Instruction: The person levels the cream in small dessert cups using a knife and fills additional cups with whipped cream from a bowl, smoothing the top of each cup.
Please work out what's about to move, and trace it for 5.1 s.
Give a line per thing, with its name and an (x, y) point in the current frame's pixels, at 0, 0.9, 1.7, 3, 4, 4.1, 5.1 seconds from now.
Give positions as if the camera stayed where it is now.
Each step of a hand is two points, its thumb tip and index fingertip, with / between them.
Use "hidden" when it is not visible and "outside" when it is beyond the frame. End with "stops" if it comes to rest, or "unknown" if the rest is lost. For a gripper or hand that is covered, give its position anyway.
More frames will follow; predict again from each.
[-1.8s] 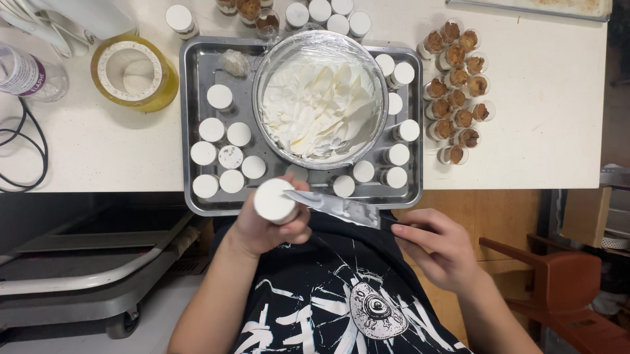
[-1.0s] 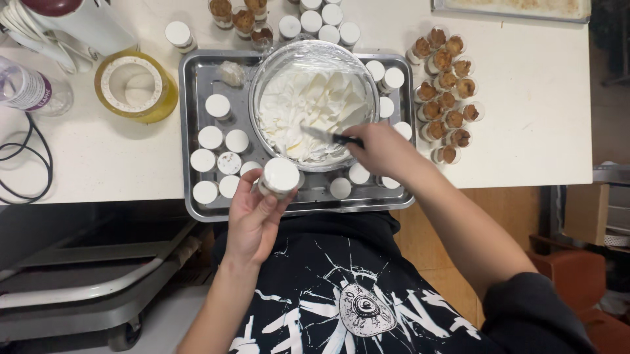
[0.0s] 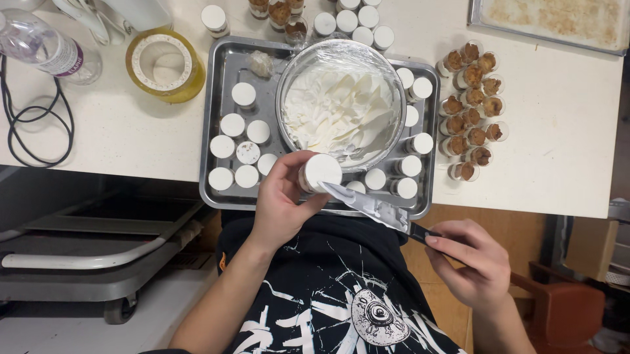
black-handled knife: (389, 216) (396, 211) (388, 209) (385, 182) (380, 217) (367, 216) (380, 164)
small dessert cup: (321, 174) (322, 176) (321, 176) (315, 172) (327, 185) (326, 185) (296, 177)
left hand: (329, 195)/(314, 155) (329, 203)/(319, 159) (327, 197)/(315, 156) (322, 195)/(310, 158) (300, 185)/(323, 167) (299, 183)/(320, 167) (307, 202)/(297, 165)
right hand: (428, 246)/(431, 236) (431, 241)/(432, 233) (421, 243)/(421, 225) (404, 213)/(402, 196) (404, 248)/(405, 228) (401, 254)/(401, 234) (393, 197)/(392, 179)

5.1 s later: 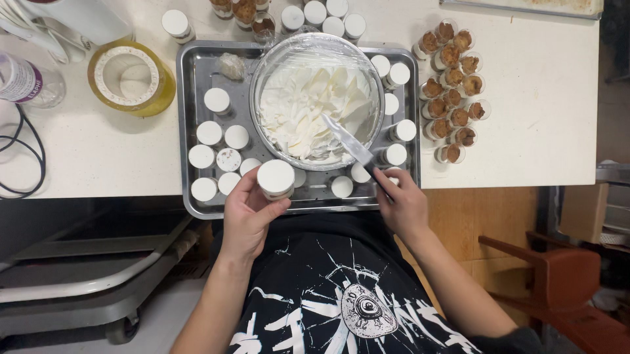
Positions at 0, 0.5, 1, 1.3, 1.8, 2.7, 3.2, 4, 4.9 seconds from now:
black-handled knife: (361, 155) (384, 177) (386, 215) (382, 208) (376, 201) (364, 194) (373, 197) (397, 160) (346, 167)
small dessert cup: (276, 179) (286, 174) (260, 183) (219, 179) (175, 109) (198, 111) stops
small dessert cup: (222, 7) (222, 7) (222, 7) (222, 7) (222, 7) (222, 7) (223, 4) (260, 173) (274, 186)
left hand: (289, 204)/(275, 167) (297, 199)/(285, 164) (276, 205)/(258, 171) (243, 193)/(220, 162) (192, 125)/(172, 103) (200, 96)/(187, 70) (234, 20)/outside (275, 186)/(239, 154) (292, 198)/(259, 165)
right hand: (377, 187)/(374, 170) (407, 208)/(399, 194) (412, 244)/(400, 231) (410, 238)/(396, 222) (401, 233)/(388, 216) (391, 225)/(378, 211) (397, 230)/(387, 213) (420, 191)/(418, 170) (375, 162)/(369, 166)

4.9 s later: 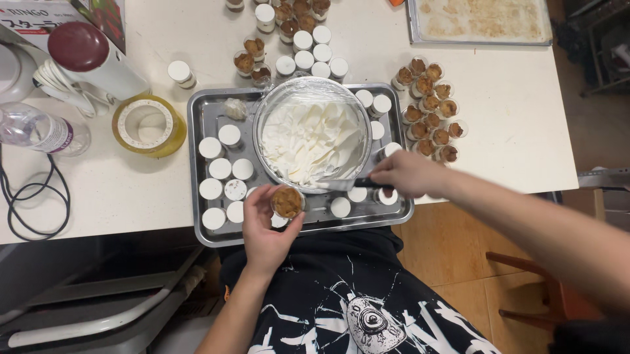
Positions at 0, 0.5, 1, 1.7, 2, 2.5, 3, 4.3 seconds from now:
black-handled knife: (349, 184) (370, 198) (383, 218) (362, 136) (329, 154) (374, 180) (364, 215) (393, 218)
small dessert cup: (286, 203) (316, 200) (323, 194) (300, 201) (286, 198) (302, 190) (313, 189) (319, 201)
left hand: (303, 215)/(271, 186) (322, 218)/(294, 180) (332, 214)/(302, 173) (308, 216)/(286, 191) (289, 213)/(277, 192) (275, 183)/(302, 180) (289, 181)/(323, 177) (295, 183)/(327, 186)
right hand: (375, 176)/(371, 181) (397, 240)/(394, 212) (423, 250)/(411, 233) (382, 150)/(372, 141) (357, 159)/(345, 152) (406, 230)/(399, 202) (388, 251)/(388, 234) (441, 249)/(428, 234)

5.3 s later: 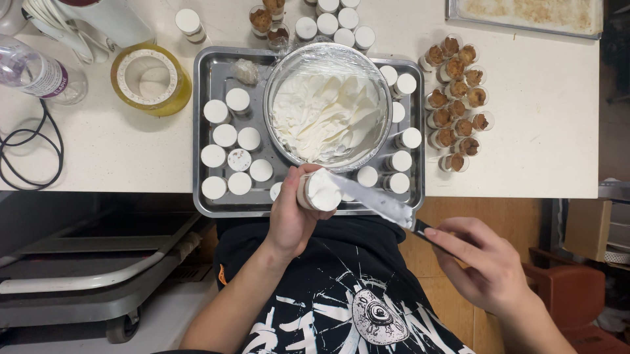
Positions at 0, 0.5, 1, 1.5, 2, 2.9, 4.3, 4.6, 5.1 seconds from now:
black-handled knife: (396, 211) (394, 211) (394, 214) (396, 216) (389, 209) (360, 184) (372, 217) (377, 207) (365, 216)
small dessert cup: (320, 190) (317, 183) (320, 187) (315, 184) (304, 178) (293, 179) (312, 190) (322, 189) (314, 195)
left hand: (290, 168)/(325, 172) (283, 172)/(316, 163) (285, 178)/(318, 165) (287, 175)/(317, 166) (266, 164)/(303, 156) (261, 169)/(293, 163) (287, 170)/(316, 175) (299, 176)/(329, 186) (299, 173)/(330, 203)
right hand: (440, 248)/(430, 231) (432, 248)/(424, 230) (429, 248)/(421, 230) (430, 249)/(423, 233) (420, 250)/(419, 223) (384, 213)/(376, 198) (406, 253)/(394, 229) (395, 245)/(396, 222) (394, 244)/(393, 230)

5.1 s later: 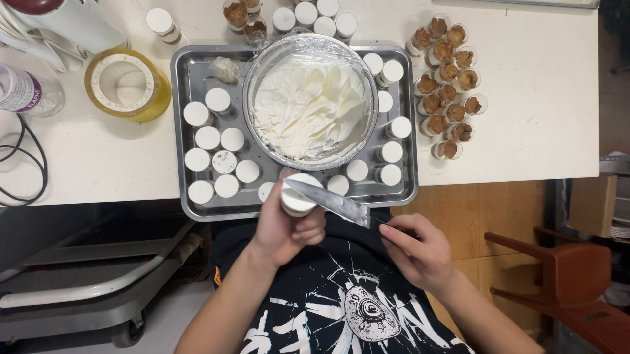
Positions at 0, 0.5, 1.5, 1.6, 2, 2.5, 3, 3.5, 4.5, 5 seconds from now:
black-handled knife: (354, 212) (346, 211) (363, 220) (367, 209) (353, 210) (338, 226) (372, 172) (397, 208) (337, 212) (329, 216)
small dessert cup: (300, 195) (299, 212) (271, 212) (282, 207) (292, 190) (295, 182) (287, 186) (294, 172) (297, 185) (292, 181)
left hand: (284, 173)/(317, 201) (287, 179)/(311, 213) (283, 185)/(290, 228) (280, 178)/(295, 217) (262, 167)/(297, 183) (260, 170)/(289, 173) (254, 173)/(286, 174) (290, 191)/(279, 159) (309, 191)/(275, 183) (301, 186)/(279, 190)
right hand: (385, 239)/(382, 226) (388, 240)/(380, 221) (399, 241)/(393, 229) (400, 241)/(397, 220) (377, 246)/(374, 221) (364, 265)/(359, 238) (384, 199)/(385, 179) (417, 243)/(414, 225) (368, 253)/(355, 227) (359, 258)/(342, 237)

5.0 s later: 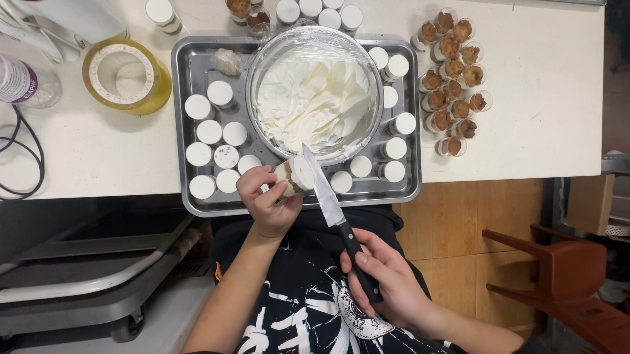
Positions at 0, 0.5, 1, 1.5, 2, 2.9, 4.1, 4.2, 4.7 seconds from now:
black-handled knife: (333, 211) (370, 182) (372, 170) (381, 156) (375, 153) (321, 140) (369, 186) (372, 188) (394, 181)
small dessert cup: (295, 175) (250, 161) (180, 50) (189, 60) stops
small dessert cup: (238, 7) (238, 7) (238, 7) (238, 7) outside (200, 176) (315, 158) (315, 158) (312, 165)
left hand: (304, 180)/(282, 184) (273, 174)/(241, 155) (197, 72)/(176, 50) (187, 55)/(168, 14) (241, 24)/(229, 0) (228, 183)/(198, 157) (335, 184)/(313, 136) (333, 185)/(311, 135) (328, 188)/(309, 142)
right hand: (363, 253)/(345, 232) (388, 227)/(374, 207) (390, 219)/(378, 200) (396, 201)/(387, 185) (407, 192)/(401, 172) (353, 145)/(341, 144) (394, 218)/(398, 209) (399, 221)/(402, 211) (425, 214)/(426, 202)

